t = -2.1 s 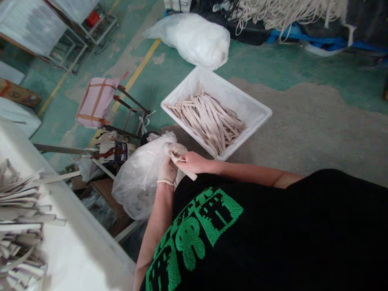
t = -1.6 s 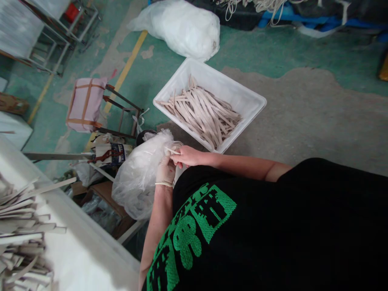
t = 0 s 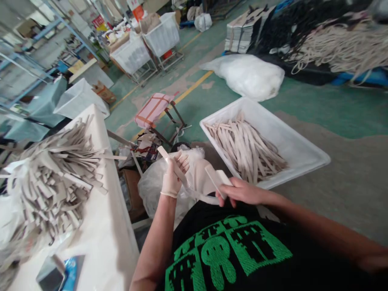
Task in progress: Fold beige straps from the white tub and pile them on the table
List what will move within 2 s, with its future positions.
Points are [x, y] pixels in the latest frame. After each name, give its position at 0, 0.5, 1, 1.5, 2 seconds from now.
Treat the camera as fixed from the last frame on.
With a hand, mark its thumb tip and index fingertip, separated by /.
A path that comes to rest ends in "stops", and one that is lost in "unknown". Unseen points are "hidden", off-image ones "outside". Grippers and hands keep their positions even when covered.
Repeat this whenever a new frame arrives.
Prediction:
beige strap: [199, 195] [201, 170] [210, 184] [240, 167] [249, 119]
left hand: [169, 156]/[180, 153] [200, 171]/[206, 172] [222, 188]/[224, 198] [214, 187]/[214, 180] [191, 191]/[190, 185]
right hand: [218, 187]/[218, 198] [202, 175]/[207, 183] [206, 171]/[215, 173] [255, 132]/[264, 140] [260, 123]/[258, 109]

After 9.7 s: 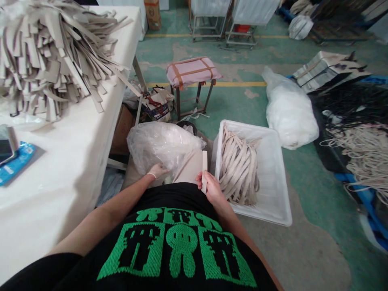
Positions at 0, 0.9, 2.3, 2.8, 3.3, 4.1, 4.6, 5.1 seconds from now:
beige strap: [204, 173] [176, 154] [176, 138] [197, 157] [181, 174] [190, 166] [207, 163] [207, 166]
right hand: [203, 170]/[199, 176] [170, 153]/[162, 169] [172, 146]/[176, 153] [185, 164]/[185, 177] [173, 185]/[176, 201] [194, 175]/[191, 184] [207, 167]/[201, 175] [207, 167]/[204, 175]

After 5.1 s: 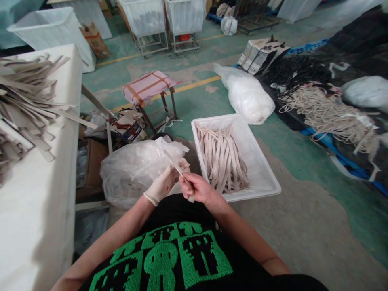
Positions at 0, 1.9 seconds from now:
right hand: [180, 173]/[180, 182] [177, 180]/[176, 189]

